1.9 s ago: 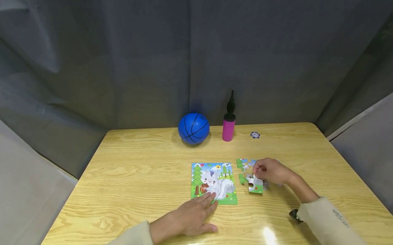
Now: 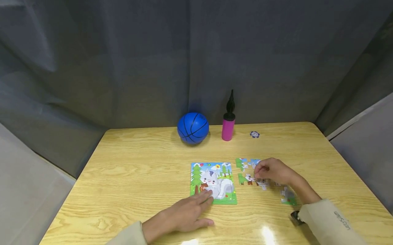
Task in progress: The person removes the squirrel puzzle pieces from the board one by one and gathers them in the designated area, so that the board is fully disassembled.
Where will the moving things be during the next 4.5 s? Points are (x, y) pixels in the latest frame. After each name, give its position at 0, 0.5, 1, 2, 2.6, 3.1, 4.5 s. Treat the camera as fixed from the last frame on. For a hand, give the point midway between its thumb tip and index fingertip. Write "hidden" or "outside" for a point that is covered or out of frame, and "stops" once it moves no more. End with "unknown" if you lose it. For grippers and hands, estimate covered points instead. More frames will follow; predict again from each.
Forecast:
puzzle piece with white squirrel body: (214, 194) (214, 194) (214, 194) (214, 194) (221, 192) (243, 186) (268, 199)
left hand: (218, 207) (211, 205) stops
right hand: (259, 174) (233, 177) (223, 186) (223, 187) (229, 182) (250, 177) (271, 187)

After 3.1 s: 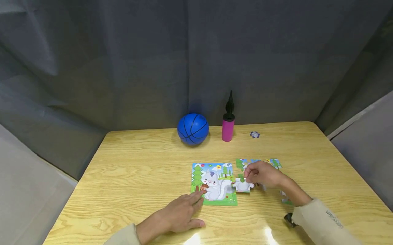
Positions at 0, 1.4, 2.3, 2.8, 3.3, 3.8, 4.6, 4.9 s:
puzzle piece with white squirrel body: (243, 186) (267, 198) stops
right hand: (250, 178) (271, 187) (231, 179) (214, 181) (208, 185) (205, 186) (207, 185) (207, 183)

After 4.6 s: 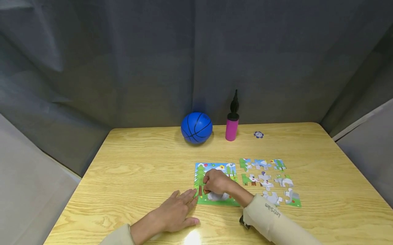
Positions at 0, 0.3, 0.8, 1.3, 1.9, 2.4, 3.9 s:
puzzle piece with tree trunk and acorn: (203, 193) (203, 193) (203, 193) (202, 193) (203, 193) (203, 193) (251, 195)
right hand: (210, 184) (210, 183) (213, 181) (211, 184) (210, 184) (210, 183) (254, 184)

